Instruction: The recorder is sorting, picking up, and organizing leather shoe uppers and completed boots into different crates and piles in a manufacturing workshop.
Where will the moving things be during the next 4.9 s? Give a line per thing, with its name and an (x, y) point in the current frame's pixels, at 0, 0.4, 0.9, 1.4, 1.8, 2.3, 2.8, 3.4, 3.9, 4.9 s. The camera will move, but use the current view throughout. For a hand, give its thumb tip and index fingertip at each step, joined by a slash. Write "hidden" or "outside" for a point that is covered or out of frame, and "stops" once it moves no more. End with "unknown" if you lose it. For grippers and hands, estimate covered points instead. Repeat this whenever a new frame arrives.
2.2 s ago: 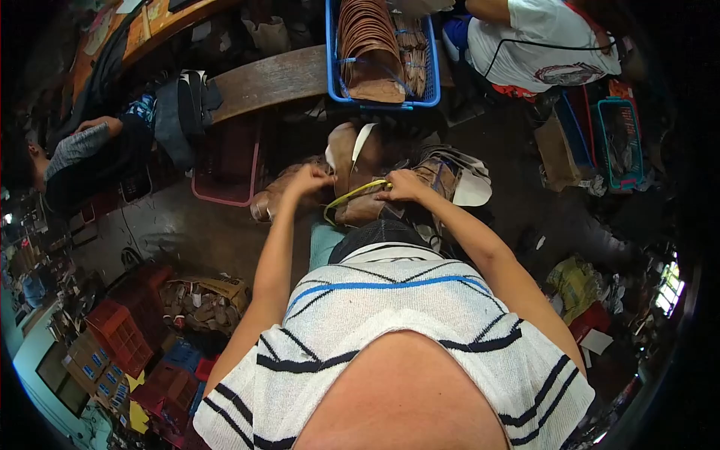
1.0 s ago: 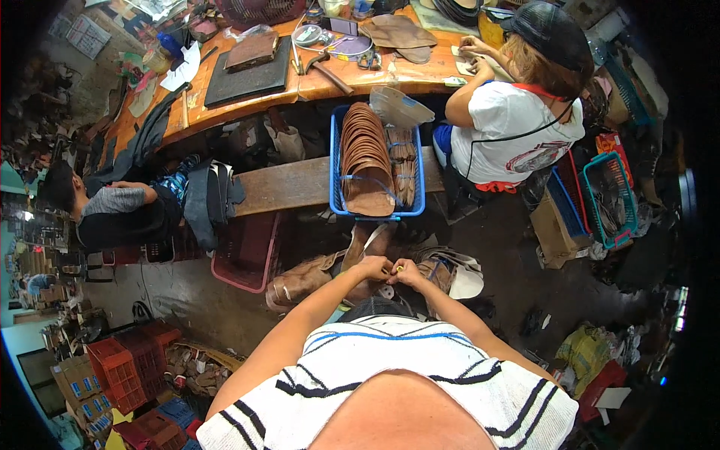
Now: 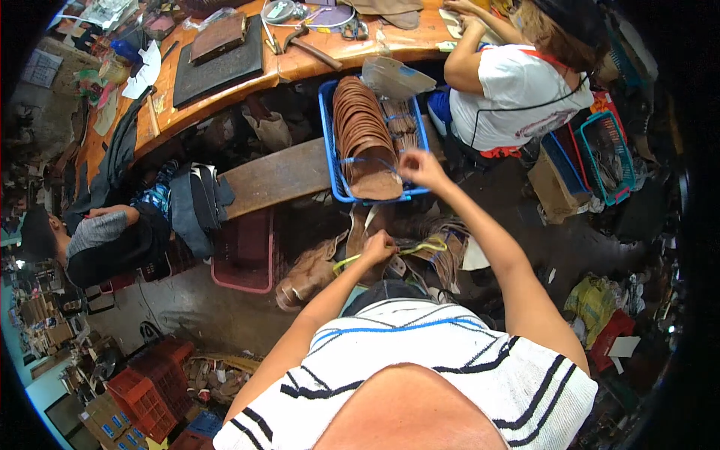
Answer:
metal scissors with dark handles: (354, 27) (354, 27) (354, 34) (369, 29) (388, 126) (423, 238) (419, 238) (421, 163) (399, 103) (340, 36)
long yellow strap: (396, 251) (365, 258) (359, 264) (354, 264) (381, 235) (392, 232) (393, 231) (363, 162) (379, 129) (392, 133)
strung bundle of brown leather shoe uppers: (371, 256) (369, 250) (365, 248) (372, 257) (376, 254) (386, 254) (386, 248) (375, 246) stops
left hand: (398, 250)/(392, 247) (400, 252)/(396, 250) (395, 253)/(394, 247) (389, 253)/(386, 249) (367, 228)/(364, 231) (385, 218)/(377, 220) (385, 220)/(377, 222) (349, 96)/(354, 97) (343, 34)/(347, 30) (357, 161)/(359, 151)
right hand: (402, 172)/(404, 168) (357, 30)/(367, 23) (355, 34)/(369, 27) (366, 18)/(366, 24) (402, 144)/(407, 142) (436, 258)/(443, 237) (431, 256)/(437, 243) (425, 174)/(432, 175) (400, 115)/(406, 110) (338, 40)/(343, 35)

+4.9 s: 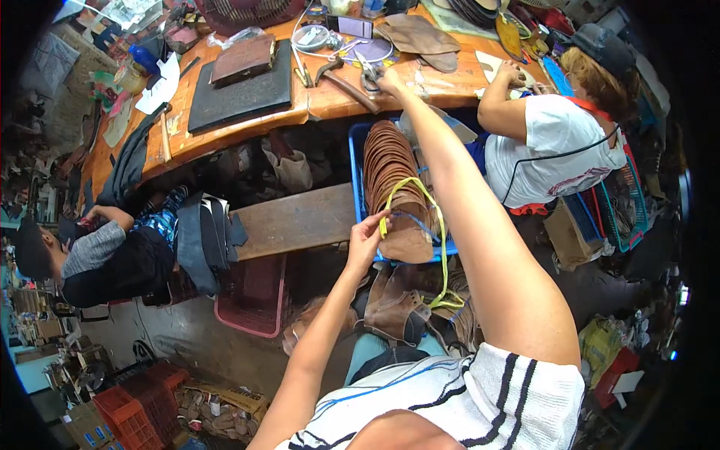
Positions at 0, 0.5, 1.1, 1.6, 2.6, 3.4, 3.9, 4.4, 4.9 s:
long yellow strap: (425, 191) (405, 192) (428, 153) (387, 121) (427, 183) (429, 163) (421, 172) (416, 200) (421, 179)
left hand: (387, 223)/(389, 211) (352, 122)/(358, 114) (358, 123)/(361, 107) (343, 187)/(345, 173) (381, 268)/(383, 259) (388, 307)/(383, 300) (437, 235)/(439, 245) (382, 129)/(396, 136) (354, 251)/(361, 255)
right hand: (366, 80)/(372, 75) (410, 206)/(414, 179) (424, 135)/(428, 138) (397, 122)/(397, 123) (442, 216)/(441, 218) (417, 139)/(420, 136) (409, 116)/(418, 111) (461, 235)/(457, 242) (431, 212)/(434, 199)

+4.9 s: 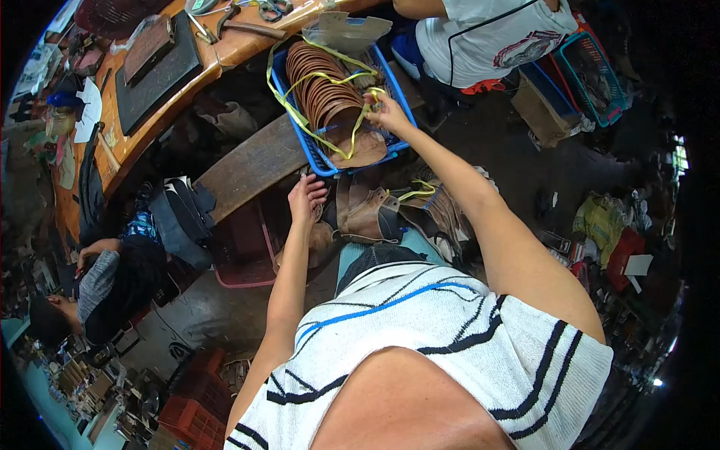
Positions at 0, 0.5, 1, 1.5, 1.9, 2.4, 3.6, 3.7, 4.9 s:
strung bundle of brown leather shoe uppers: (369, 214) (369, 214) (366, 216) (371, 216) (366, 219) (372, 222) (383, 234) (381, 240) (455, 279)
left hand: (302, 177)/(312, 178) (330, 199)/(331, 200) (343, 194)/(329, 191) (343, 190)/(332, 189) (347, 192)/(337, 198) (342, 205)/(342, 204) (350, 233)/(341, 235) (351, 229)/(341, 235) (436, 203)/(416, 209)
right hand: (363, 112)/(362, 99) (379, 125)/(377, 123) (410, 152)/(408, 143) (390, 209)/(386, 203) (382, 222)/(379, 217) (396, 220)/(386, 210) (405, 247)/(404, 243) (414, 249)/(411, 245) (452, 272)/(452, 261)

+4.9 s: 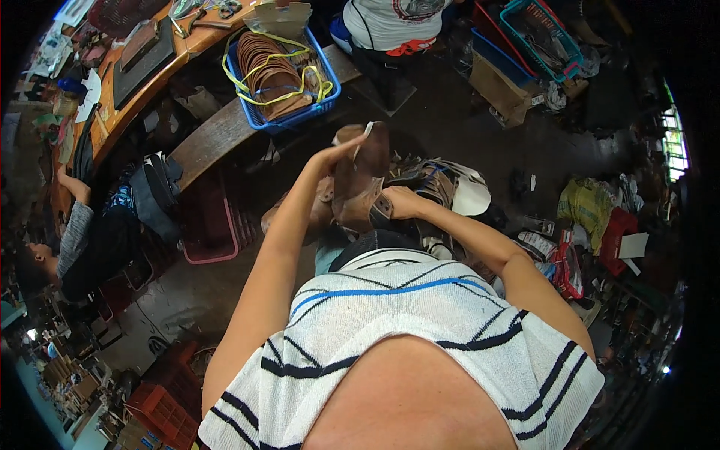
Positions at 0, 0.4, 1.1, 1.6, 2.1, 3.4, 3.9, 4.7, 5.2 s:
strung bundle of brown leather shoe uppers: (362, 189) (364, 184) (338, 200) (338, 200) (347, 196) (334, 194) (329, 193) (328, 210) (320, 243)
left hand: (359, 136)/(351, 156) (371, 144)/(355, 144) (314, 222)/(316, 222) (329, 230)/(313, 216) (346, 172)/(315, 167) (328, 169)/(324, 186) (314, 172)/(307, 173) (288, 251)/(287, 252) (325, 298)/(327, 301)
right hand: (384, 212)/(385, 202) (391, 213)/(391, 203) (387, 202)/(391, 201) (375, 191)/(387, 193) (383, 183)/(386, 181) (377, 198)/(380, 192) (370, 193)/(378, 194) (382, 183)/(391, 182) (363, 190)/(373, 187)

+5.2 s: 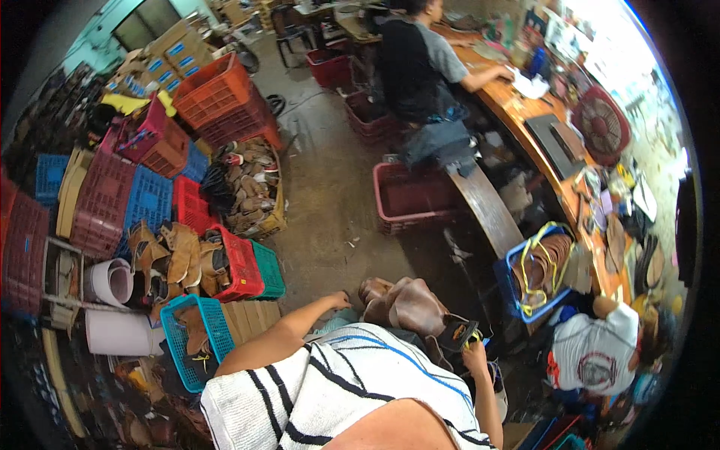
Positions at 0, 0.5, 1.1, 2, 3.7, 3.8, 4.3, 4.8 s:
strung bundle of brown leather shoe uppers: (419, 312) (368, 269) (308, 248) (307, 259) (125, 216) (109, 218) (89, 260) (115, 398)
left hand: (352, 307)/(346, 307) (303, 295)/(298, 295) (285, 311)/(284, 318) (320, 332)/(326, 335) (124, 309)/(109, 249) (111, 311)/(87, 255) unknown
right hand: (464, 347)/(466, 354) (409, 295)/(414, 298) (347, 239)/(341, 237) (327, 225)/(326, 226) (240, 108)/(225, 81) (193, 191)/(178, 156) (178, 97)/(162, 97) (60, 339)/(59, 342)

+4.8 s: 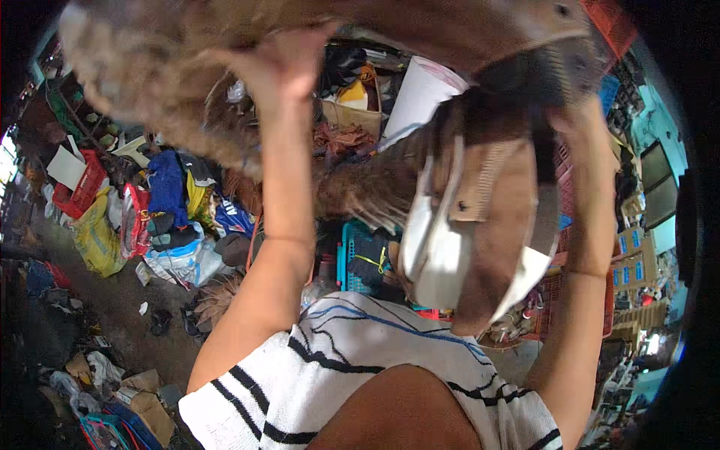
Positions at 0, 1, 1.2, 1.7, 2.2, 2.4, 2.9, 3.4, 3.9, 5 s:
strung bundle of brown leather shoe uppers: (371, 101) (318, 121) (333, 136) stops
left hand: (193, 55)/(266, 7) (245, 28)/(286, 16) (313, 23)/(343, 39) (322, 166)/(331, 174) (407, 184)/(408, 183) (446, 238)/(448, 235) (449, 371)/(451, 366) (375, 381)/(373, 373) (383, 346)/(379, 341) (413, 389)/(410, 385)
right hand: (542, 110)/(531, 93) (429, 23)/(418, 24) (461, 68)/(460, 68) (461, 267)/(460, 268) (396, 388)/(398, 389) (383, 399)/(383, 399) (386, 436)/(386, 436) outside (350, 445)/(350, 444) outside

